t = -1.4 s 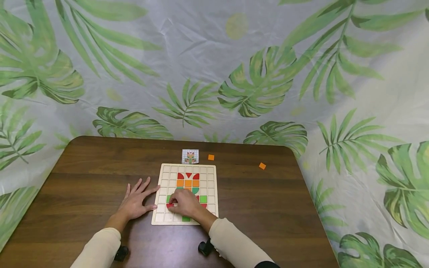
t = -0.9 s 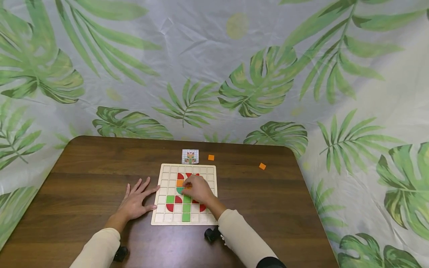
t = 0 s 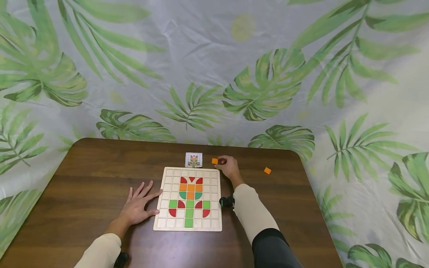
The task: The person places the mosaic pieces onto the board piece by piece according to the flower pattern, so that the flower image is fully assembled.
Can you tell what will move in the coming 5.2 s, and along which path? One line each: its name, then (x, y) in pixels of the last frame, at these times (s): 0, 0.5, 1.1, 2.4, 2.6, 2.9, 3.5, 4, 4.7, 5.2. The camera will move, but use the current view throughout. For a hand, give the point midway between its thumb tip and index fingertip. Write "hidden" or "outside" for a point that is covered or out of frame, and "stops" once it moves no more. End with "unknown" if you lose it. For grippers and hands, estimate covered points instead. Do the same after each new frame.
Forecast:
orange square tile: (214, 161) (215, 162) (216, 161) (197, 190) (194, 193) (189, 201) (183, 210) (182, 211) stops
right hand: (219, 162) (217, 162) (219, 162) (202, 188) (199, 192) (194, 199) (187, 207) (186, 208) stops

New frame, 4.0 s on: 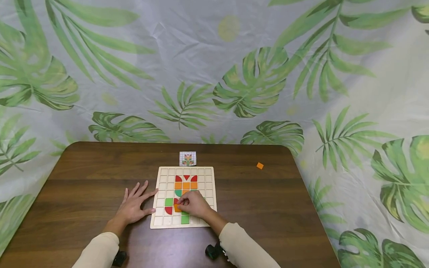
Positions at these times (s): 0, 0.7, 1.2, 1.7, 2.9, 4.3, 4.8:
orange square tile: (260, 166) (260, 166) (260, 166) (260, 166) hidden (259, 169) (251, 174)
right hand: (181, 206) (179, 207) (180, 208) (180, 208) (252, 166) (261, 168) (253, 173)

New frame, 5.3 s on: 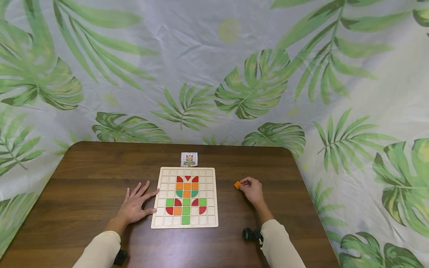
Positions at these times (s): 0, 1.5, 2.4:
orange square tile: (237, 185) (197, 204) (194, 210)
right hand: (241, 184) (201, 202) (198, 208)

